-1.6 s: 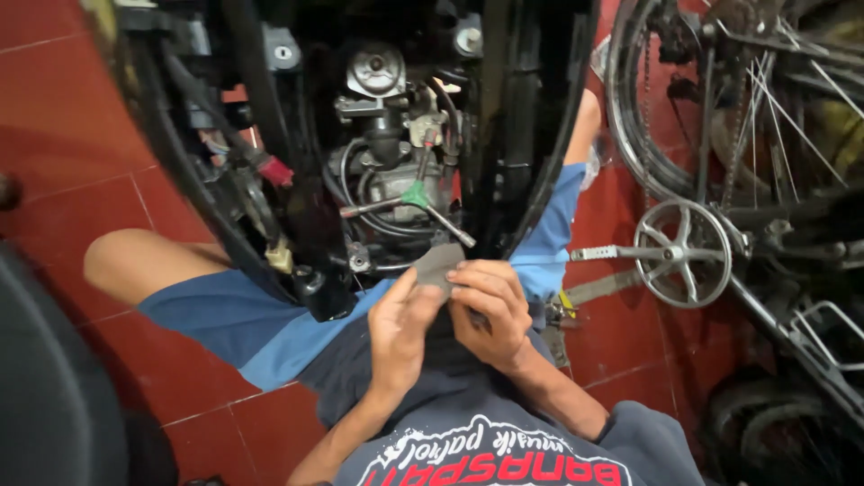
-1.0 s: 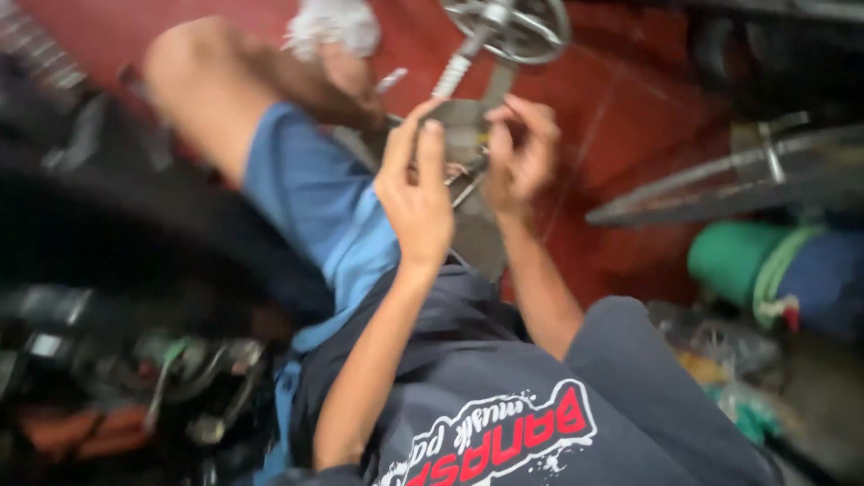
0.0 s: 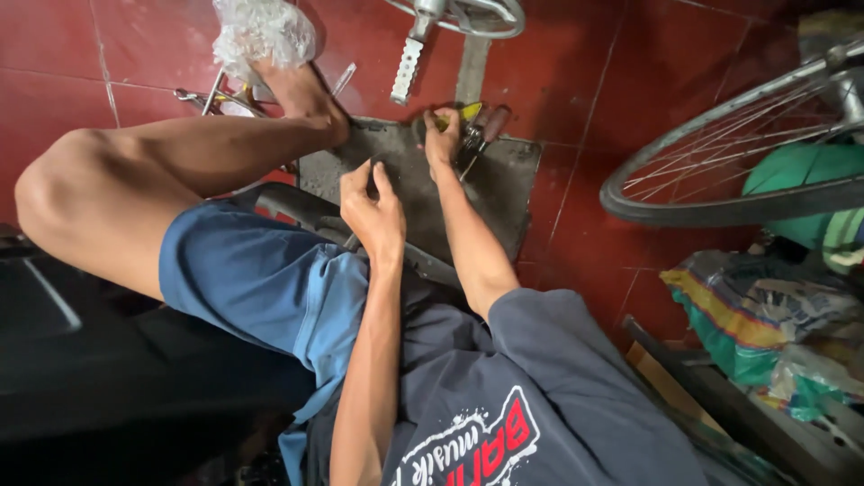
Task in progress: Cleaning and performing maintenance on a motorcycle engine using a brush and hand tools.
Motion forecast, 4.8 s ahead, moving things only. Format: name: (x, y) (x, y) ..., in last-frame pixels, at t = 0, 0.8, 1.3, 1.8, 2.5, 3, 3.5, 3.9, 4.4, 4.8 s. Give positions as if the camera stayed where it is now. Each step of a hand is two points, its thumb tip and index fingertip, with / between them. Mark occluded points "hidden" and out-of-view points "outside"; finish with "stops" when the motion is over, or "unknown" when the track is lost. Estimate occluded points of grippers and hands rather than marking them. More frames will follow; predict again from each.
small gray square sheet: (371, 175) (314, 364) outside outside outside outside outside outside outside outside
yellow-handled paintbrush: (452, 117) (402, 232) outside outside outside outside outside outside outside outside
left hand: (379, 167)/(376, 159) (320, 376)/(302, 373) outside outside outside outside outside outside outside outside
right hand: (427, 109)/(434, 111) (378, 363)/(392, 295) outside outside outside outside outside outside outside outside

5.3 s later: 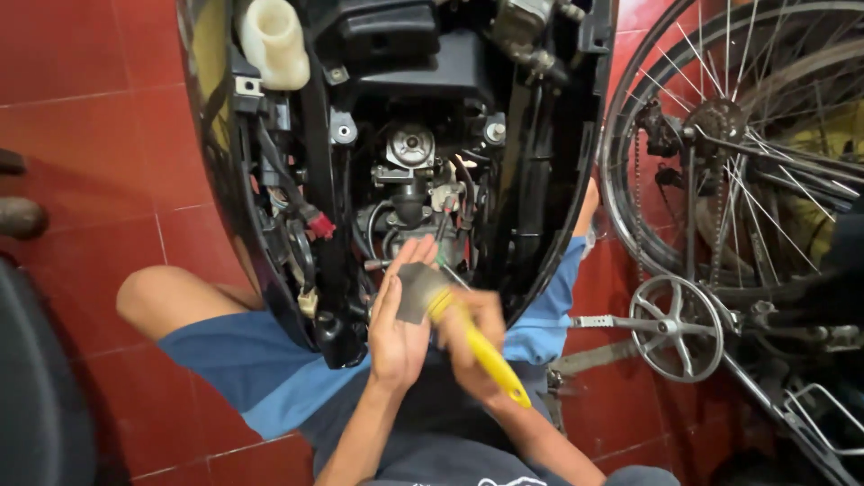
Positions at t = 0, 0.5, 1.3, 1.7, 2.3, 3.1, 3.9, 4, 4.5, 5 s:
small gray square sheet: (417, 292) (405, 286) (438, 285) (434, 299) (421, 308) (409, 302) (427, 302) (425, 294) (428, 305) (417, 308)
yellow-handled paintbrush: (471, 339) (460, 358) (496, 323) (500, 329) (480, 366) (486, 352) (489, 338) (475, 363) (478, 363) (481, 354)
left hand: (395, 274)/(410, 238) (392, 278)/(404, 238) (426, 296)/(439, 254) (416, 297)/(436, 254) (434, 329)/(422, 259) (405, 299)/(411, 243) (406, 285)/(417, 241) (399, 283)/(412, 239) (414, 284)/(458, 258) (379, 289)/(440, 263)
right hand: (446, 316)/(440, 307) (434, 322)/(434, 305) (462, 310)/(453, 301) (468, 302)/(455, 291) (452, 331)/(442, 314) (461, 318)/(448, 323) (461, 322)/(454, 323) (447, 328)/(437, 323) (449, 332)/(445, 317) (458, 327)/(448, 323)

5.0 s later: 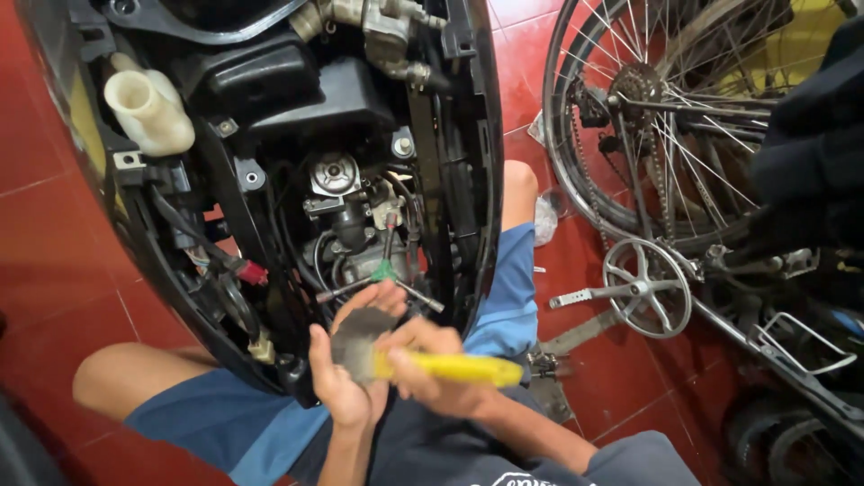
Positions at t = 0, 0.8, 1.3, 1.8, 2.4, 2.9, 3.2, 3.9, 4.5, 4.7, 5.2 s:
yellow-handled paintbrush: (432, 366) (437, 349) (444, 349) (443, 337) (448, 357) (450, 354) (444, 345) (438, 360) (444, 347) (438, 388) (432, 372)
left hand: (317, 327)/(376, 286) (325, 332)/(341, 285) (333, 332)/(347, 283) (328, 355)/(341, 298) (358, 345)/(353, 291) (381, 345)/(378, 291) (371, 350)/(401, 298) (344, 334)/(359, 286) (338, 348)/(368, 291) (327, 350)/(372, 295) (330, 344)/(368, 285)
right hand: (404, 345)/(395, 343) (398, 341)/(394, 328) (411, 327)/(398, 321) (406, 327)/(399, 321) (413, 334)/(407, 331) (408, 336)/(402, 330) (407, 330)/(401, 319) (394, 367)/(392, 321) (397, 350)/(388, 319) (387, 383)/(380, 360) (392, 353)/(386, 327)

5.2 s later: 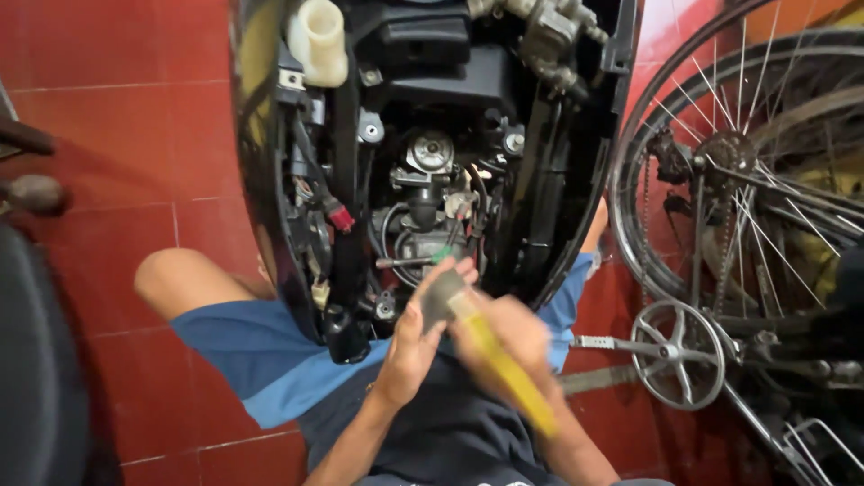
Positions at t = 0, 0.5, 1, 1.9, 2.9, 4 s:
small gray square sheet: (440, 300) (435, 287) (429, 303) (435, 305) (439, 288) (248, 350)
yellow-handled paintbrush: (495, 356) (518, 342) (507, 349) (499, 371) (496, 349) (460, 311)
left hand: (413, 301)/(451, 260) (407, 286)/(446, 252) (395, 291)/(454, 261) (413, 302)/(447, 270) (429, 295)/(447, 258) (216, 344)/(242, 335)
right hand: (459, 329)/(465, 302) (470, 313)/(478, 285) (459, 328)/(455, 299) (463, 346)/(459, 316) (453, 318)/(452, 301) (463, 354)/(478, 307)

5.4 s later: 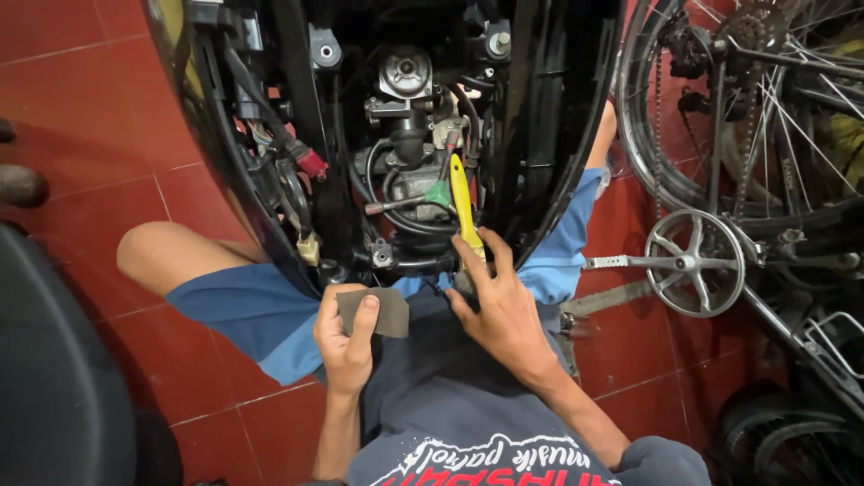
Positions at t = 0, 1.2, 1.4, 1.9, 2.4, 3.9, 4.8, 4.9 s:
small gray square sheet: (375, 313) (414, 304) (421, 319) (421, 314) (438, 275) (443, 272) (439, 262) (453, 258)
yellow-handled paintbrush: (464, 219) (485, 248) (481, 247) (477, 255) (547, 319) (531, 311) (501, 306) (524, 296)
left hand: (372, 298)/(375, 301) (431, 293)/(415, 304) (438, 299)/(426, 310) (438, 295)/(424, 308) (437, 283)/(447, 252) (428, 276)/(457, 252) (445, 264)/(459, 232) (448, 263)/(467, 233)
right hand: (453, 293)/(455, 237) (501, 308)/(510, 282) (500, 305)/(507, 279) (496, 308)/(501, 275) (482, 307)/(495, 280) (461, 267)/(461, 259) (463, 254)/(462, 265) (472, 248)/(472, 261)

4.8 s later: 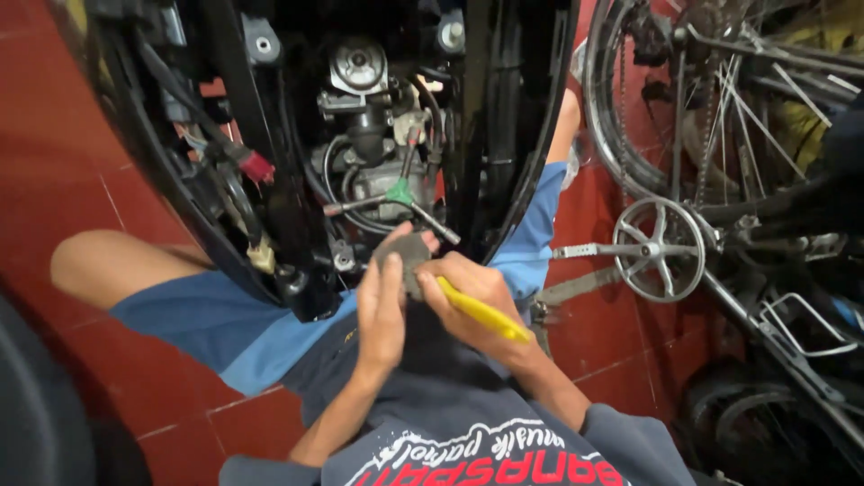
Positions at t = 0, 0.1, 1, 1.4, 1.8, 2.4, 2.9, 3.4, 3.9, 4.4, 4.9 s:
small gray square sheet: (404, 259) (417, 254) (373, 160) (371, 178) stops
yellow-handled paintbrush: (467, 304) (489, 291) (553, 292) (505, 294) (515, 299) (363, 321) (382, 297) (344, 255) (330, 230) (300, 139) (433, 209)
left hand: (406, 264)/(420, 229) (409, 263)/(428, 230) (380, 172)/(384, 143) (466, 322)/(463, 316) (457, 327)/(456, 337) (261, 312)/(266, 321) (296, 270)/(197, 268) (296, 266)/(199, 260) (299, 233)/(168, 235) (298, 236)/(169, 236) (298, 227)/(166, 230)
right hand: (425, 252)/(425, 264) (435, 246)/(435, 258) (519, 273)/(508, 271) (512, 284)/(497, 282) (536, 274)/(509, 287) (358, 338)/(354, 318) (365, 309)/(365, 294) (326, 247)/(322, 246) (310, 223)/(298, 219) (255, 137)/(240, 118) (438, 187)/(419, 173)

